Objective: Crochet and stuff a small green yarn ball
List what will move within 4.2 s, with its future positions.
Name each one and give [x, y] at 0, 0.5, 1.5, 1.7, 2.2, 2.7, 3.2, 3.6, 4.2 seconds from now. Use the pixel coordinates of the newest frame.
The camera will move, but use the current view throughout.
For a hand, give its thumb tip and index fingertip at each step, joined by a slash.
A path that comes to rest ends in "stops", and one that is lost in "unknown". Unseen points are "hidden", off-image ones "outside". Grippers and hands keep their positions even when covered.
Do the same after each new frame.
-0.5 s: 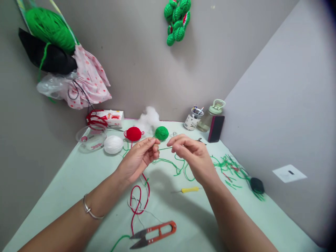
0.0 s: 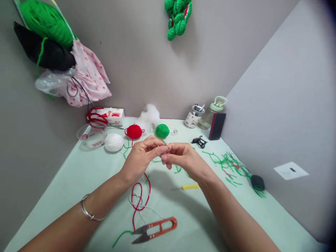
yellow crochet hook: [191, 186] [191, 186] [191, 186] [191, 186] [191, 186] [195, 174] [203, 173] [205, 193] [209, 225]
green yarn strand: [165, 145] [165, 144] [167, 144] [168, 145] [173, 155] [172, 178] [173, 181] [169, 177] [170, 180]
left hand: [168, 145]/[166, 152] [167, 147]/[168, 147] [169, 144]/[169, 150] [172, 148]/[172, 151] [174, 153]/[171, 155] [173, 175]/[169, 179] [173, 180]/[168, 184] [169, 175]/[166, 181] [171, 178]/[167, 185]
right hand: [160, 156]/[163, 158] [166, 144]/[169, 145] [167, 143]/[170, 144] [166, 143]/[169, 145] [197, 181]/[189, 185] [201, 169]/[194, 173] [206, 172]/[202, 173] [195, 190]/[185, 184] [190, 202]/[181, 195]

